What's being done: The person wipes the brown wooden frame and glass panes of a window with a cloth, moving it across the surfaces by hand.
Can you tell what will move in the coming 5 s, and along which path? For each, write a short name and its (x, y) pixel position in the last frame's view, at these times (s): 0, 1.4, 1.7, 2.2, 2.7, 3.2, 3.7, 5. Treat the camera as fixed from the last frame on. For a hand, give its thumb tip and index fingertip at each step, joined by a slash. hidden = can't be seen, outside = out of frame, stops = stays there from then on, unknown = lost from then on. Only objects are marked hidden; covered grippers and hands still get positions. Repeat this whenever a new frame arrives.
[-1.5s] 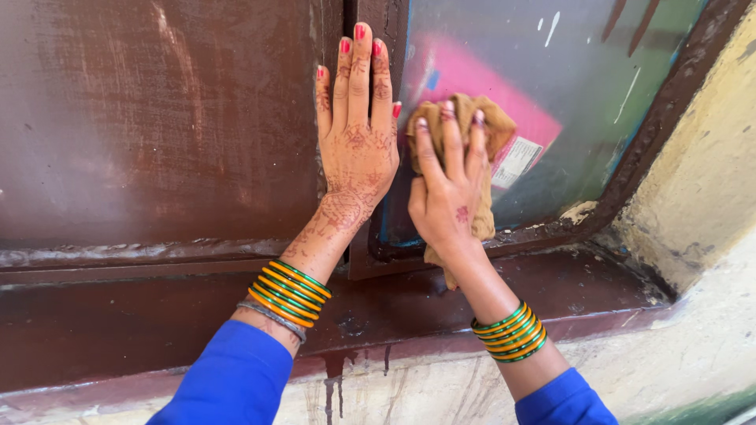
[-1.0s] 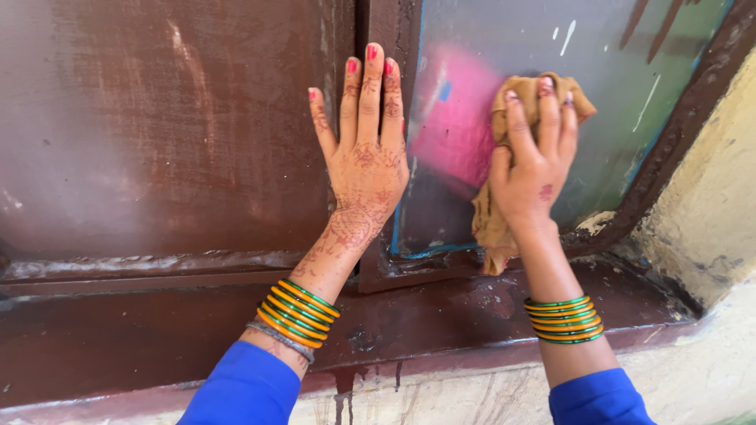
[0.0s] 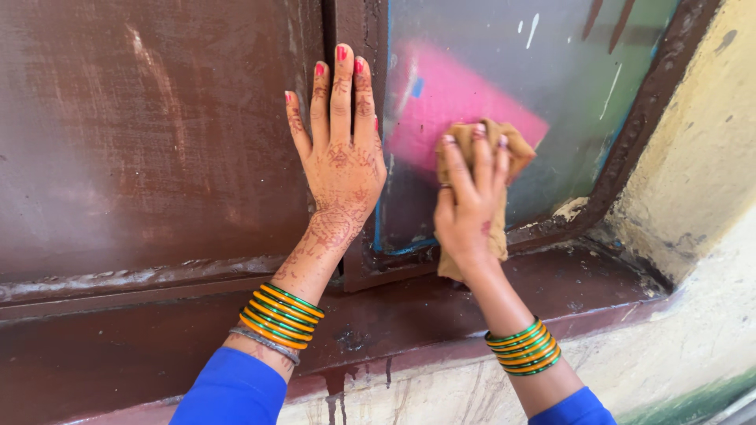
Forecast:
tan cleaning cloth: (484, 177) (539, 181) (521, 188) (468, 142) (513, 101) (557, 164) (524, 199) (526, 79)
left hand: (368, 114)/(356, 60) (369, 121)/(358, 64) (368, 120)/(355, 62) (366, 120)/(353, 63) (367, 124)/(356, 67) (366, 127)/(354, 69) (362, 123)/(350, 67) (368, 134)/(357, 77)
right hand: (454, 180)/(450, 138) (559, 143)/(581, 106) (520, 166)/(538, 127) (418, 141)/(409, 97) (502, 79)/(511, 26) (586, 121)/(613, 82) (522, 174)/(543, 140) (504, 52)/(502, 8)

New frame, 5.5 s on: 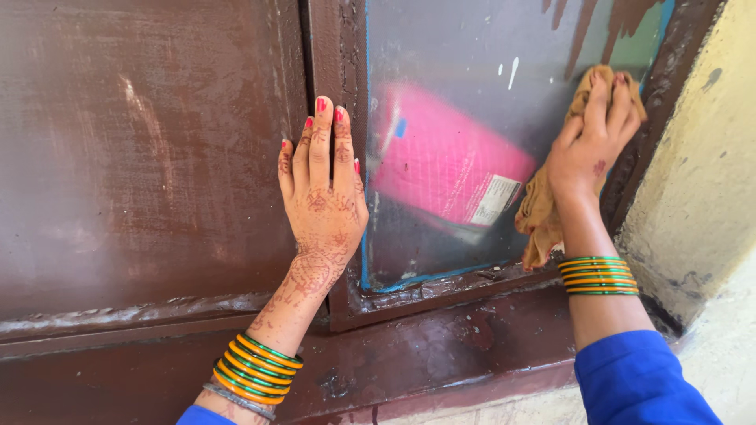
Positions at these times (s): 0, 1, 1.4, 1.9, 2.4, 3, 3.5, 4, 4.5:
tan cleaning cloth: (565, 165) (465, 162) (507, 109) (559, 148) (553, 141) (488, 117) (529, 115) (570, 133) (555, 163)
right hand: (583, 120)/(597, 79) (411, 144)/(401, 107) (486, 82)/(481, 35) (592, 91)/(603, 52) (570, 94)/(583, 49) (433, 78)/(421, 31) (532, 35)/(533, 7) (600, 63)/(620, 9) (585, 114)/(607, 75)

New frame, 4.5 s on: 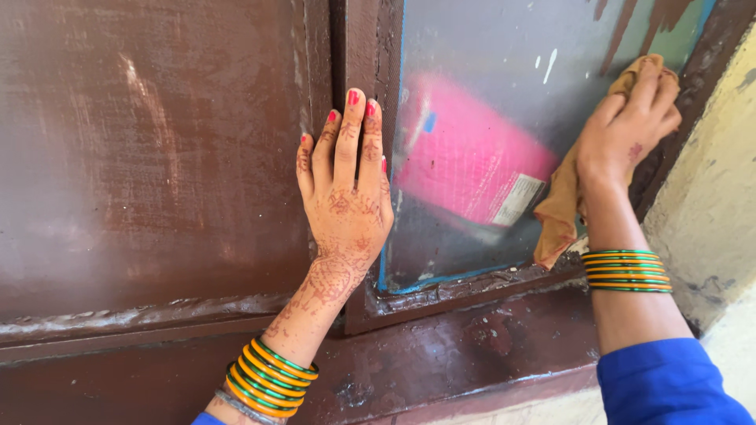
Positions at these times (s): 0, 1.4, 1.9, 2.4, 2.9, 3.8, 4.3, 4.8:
tan cleaning cloth: (585, 159) (467, 238) (505, 213) (549, 227) (537, 251) (483, 260) (542, 253) (532, 266)
left hand: (379, 162)/(370, 105) (360, 159)/(351, 103) (362, 155)/(352, 103) (362, 155)/(352, 109) (363, 157)/(354, 106) (359, 159)/(349, 102) (365, 155)/(354, 106) (363, 158)/(357, 105)
right hand: (621, 108)/(648, 66) (435, 242)/(417, 216) (489, 204)/(487, 172) (573, 193)/(593, 159) (568, 213)/(596, 190) (471, 245)/(471, 211) (566, 220)/(591, 188) (555, 235)/(589, 208)

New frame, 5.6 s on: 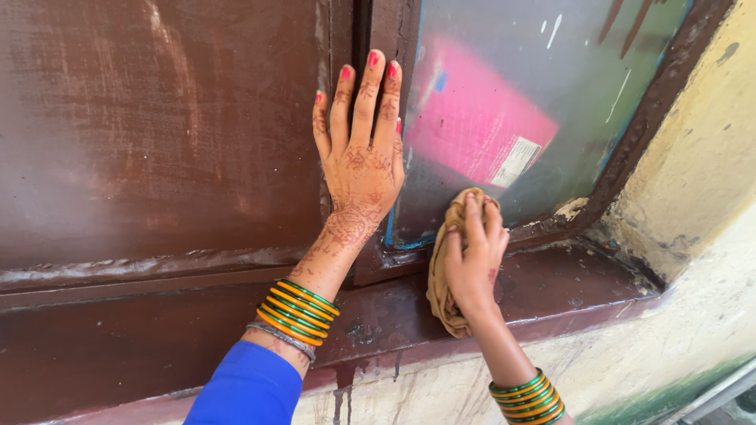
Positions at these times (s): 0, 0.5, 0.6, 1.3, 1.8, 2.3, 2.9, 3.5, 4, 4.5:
tan cleaning cloth: (452, 254) (399, 230) (402, 216) (396, 162) (395, 220) (342, 213) (284, 209) (235, 215) (226, 157) (233, 103)
left hand: (392, 120)/(390, 66) (384, 131)/(370, 78) (384, 133)/(370, 79) (375, 146)/(368, 86) (350, 175)/(358, 120) (342, 155)/(357, 140) (249, 132)/(266, 140) (261, 186)/(270, 159) (207, 111)/(152, 77) (274, 87)/(163, 36)
right hand: (456, 229)/(472, 196) (400, 196)/(394, 162) (406, 183)/(395, 151) (391, 130)/(384, 80) (376, 191)/(369, 150) (356, 123)/(363, 67) (306, 126)/(315, 71) (212, 124)/(206, 74) (365, 64)/(364, 11) (370, 88)/(348, 62)

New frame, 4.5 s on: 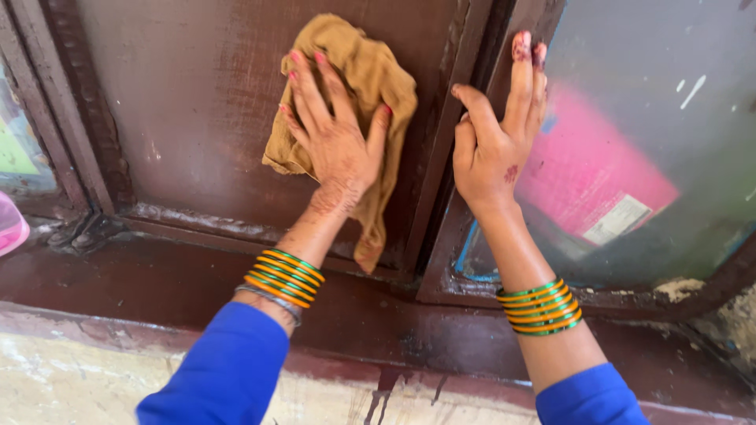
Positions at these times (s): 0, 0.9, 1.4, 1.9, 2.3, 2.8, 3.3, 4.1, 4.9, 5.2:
tan cleaning cloth: (352, 112) (276, 94) (336, 121) (289, 109) (190, 100) (192, 98) (285, 109) (147, 95) (243, 96) (244, 100)
brown-framed glass window sash: (635, 163) (590, 153) (557, 151) (545, 144) (544, 156) (557, 158) (566, 160) (558, 164) (558, 167) (560, 171)
left hand: (388, 103)/(315, 52) (297, 61)/(236, 10) (373, 139)/(355, 78) (300, 99)/(300, 57) (200, 84)/(163, 29) (230, 93)/(168, 31) (317, 112)/(291, 47) (151, 73)/(103, 16) (275, 86)/(249, 30) (272, 88)/(252, 32)
right hand: (474, 117)/(460, 91) (464, 115)/(454, 98) (463, 122)/(455, 105) (453, 133)/(440, 118) (465, 145)/(453, 119) (465, 132)/(456, 128) (462, 146)/(453, 132) (478, 157)/(467, 142) (470, 154)/(464, 140) (471, 159)/(464, 141)

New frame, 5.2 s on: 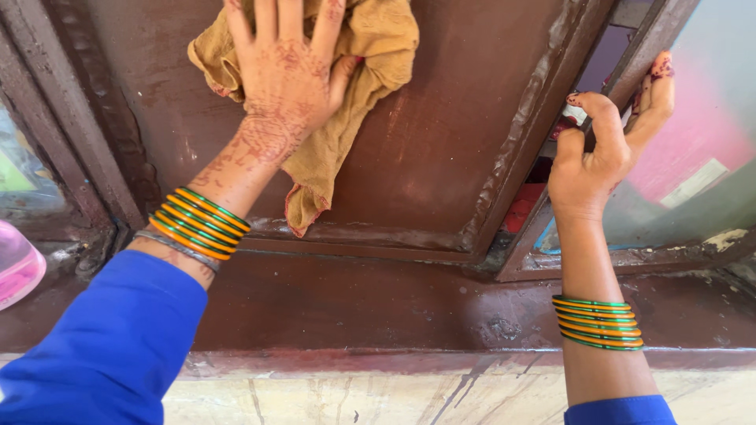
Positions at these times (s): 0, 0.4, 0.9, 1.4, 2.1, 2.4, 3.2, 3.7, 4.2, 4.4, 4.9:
tan cleaning cloth: (317, 77) (255, 73) (215, 65) (284, 47) (408, 45) (454, 51) (425, 72) (302, 67) (233, 81) (239, 72) (337, 86)
brown-framed glass window sash: (679, 142) (682, 137) (681, 135) (694, 128) (695, 129) (692, 134) (698, 137) (683, 130) stops
left hand: (347, 58)/outside (273, 43)/outside (220, 26)/outside (311, 22)/outside (458, 41)/outside (512, 60)/outside (455, 42)/outside (318, 36)/outside (236, 38)/outside (268, 44)/outside (369, 91)/(352, 14)
right hand: (577, 131)/(573, 113) (575, 131)/(571, 113) (575, 133)/(572, 113) (577, 134)/(575, 108) (573, 140)/(570, 113) (570, 140)/(570, 112) (572, 143)/(573, 113) (576, 142)/(574, 113) (573, 142)/(571, 114) stops

